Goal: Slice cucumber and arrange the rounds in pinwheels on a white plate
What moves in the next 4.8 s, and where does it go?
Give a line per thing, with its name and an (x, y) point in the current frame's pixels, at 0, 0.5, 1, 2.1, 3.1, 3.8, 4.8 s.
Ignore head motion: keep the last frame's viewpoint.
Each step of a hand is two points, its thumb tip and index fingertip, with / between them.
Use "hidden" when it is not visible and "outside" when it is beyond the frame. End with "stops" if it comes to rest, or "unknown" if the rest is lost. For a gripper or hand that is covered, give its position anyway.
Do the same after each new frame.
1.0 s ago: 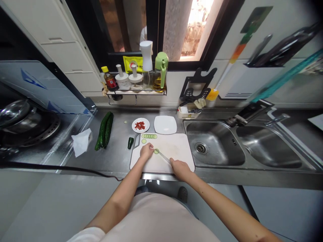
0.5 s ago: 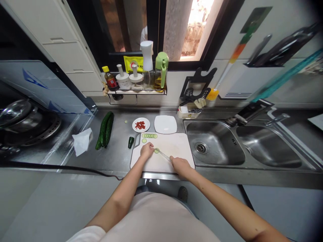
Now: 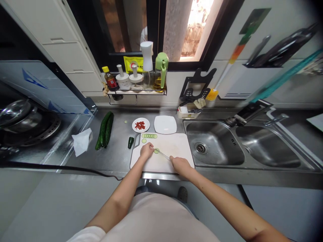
kitchen knife: (165, 156) (168, 158) (174, 153) (173, 151) (172, 151) (171, 151) (167, 158)
cucumber slice: (157, 151) (157, 151) (157, 151) (144, 142) stops
cucumber slice: (155, 136) (155, 136) (155, 136) (155, 136) (155, 136) (158, 150) (157, 150)
left hand: (153, 149)/(153, 147) (153, 149)/(153, 147) (156, 150)/(156, 149) (142, 142)/(143, 141) (155, 137)/(155, 134) (155, 148)/(157, 147) (153, 147)/(154, 145)
right hand: (176, 162)/(172, 161) (178, 167)/(175, 165) (178, 161)/(178, 162) (177, 159)/(178, 160) (177, 160)/(177, 160) (176, 160)/(176, 159) (175, 165)/(175, 165)

